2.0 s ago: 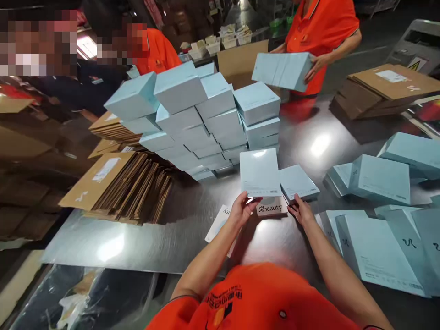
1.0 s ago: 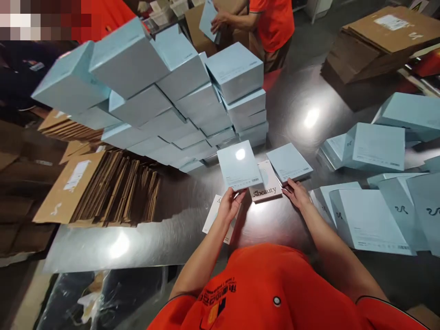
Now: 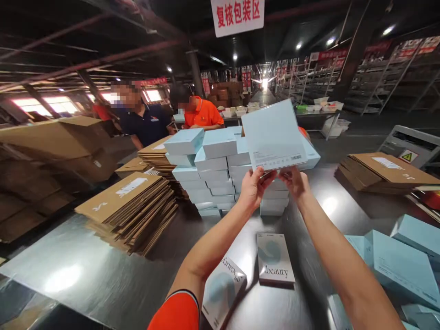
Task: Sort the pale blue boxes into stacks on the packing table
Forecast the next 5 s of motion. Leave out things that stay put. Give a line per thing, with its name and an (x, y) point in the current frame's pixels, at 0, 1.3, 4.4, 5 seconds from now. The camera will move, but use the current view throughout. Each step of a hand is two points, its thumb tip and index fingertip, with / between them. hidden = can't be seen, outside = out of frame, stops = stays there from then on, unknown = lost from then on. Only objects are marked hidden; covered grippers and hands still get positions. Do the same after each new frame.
pale blue box: (274, 136) (260, 142) stops
pale blue box: (307, 154) (270, 158) stops
pale blue box with 'beauty' printed face: (274, 258) (274, 242) hidden hidden
pale blue box with 'beauty' printed face: (223, 290) (223, 290) (260, 297) (258, 294)
left hand: (265, 161)/(263, 163) (248, 229)/(250, 229) (240, 314)/(244, 327) (242, 292)/(241, 290)

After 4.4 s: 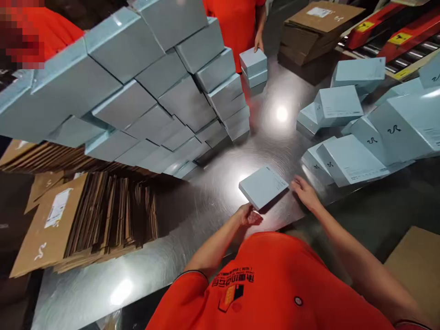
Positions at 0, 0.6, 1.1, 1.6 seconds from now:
pale blue box with 'beauty' printed face: (263, 188) (261, 186) (290, 188) (279, 188)
left hand: (256, 205)/(262, 209) (250, 194)/(249, 194) (272, 184)/(264, 177) (267, 190)/(257, 184)
right hand: (291, 183)/(292, 176) (281, 196)/(278, 188) (310, 217)/(305, 207) (283, 209)/(290, 195)

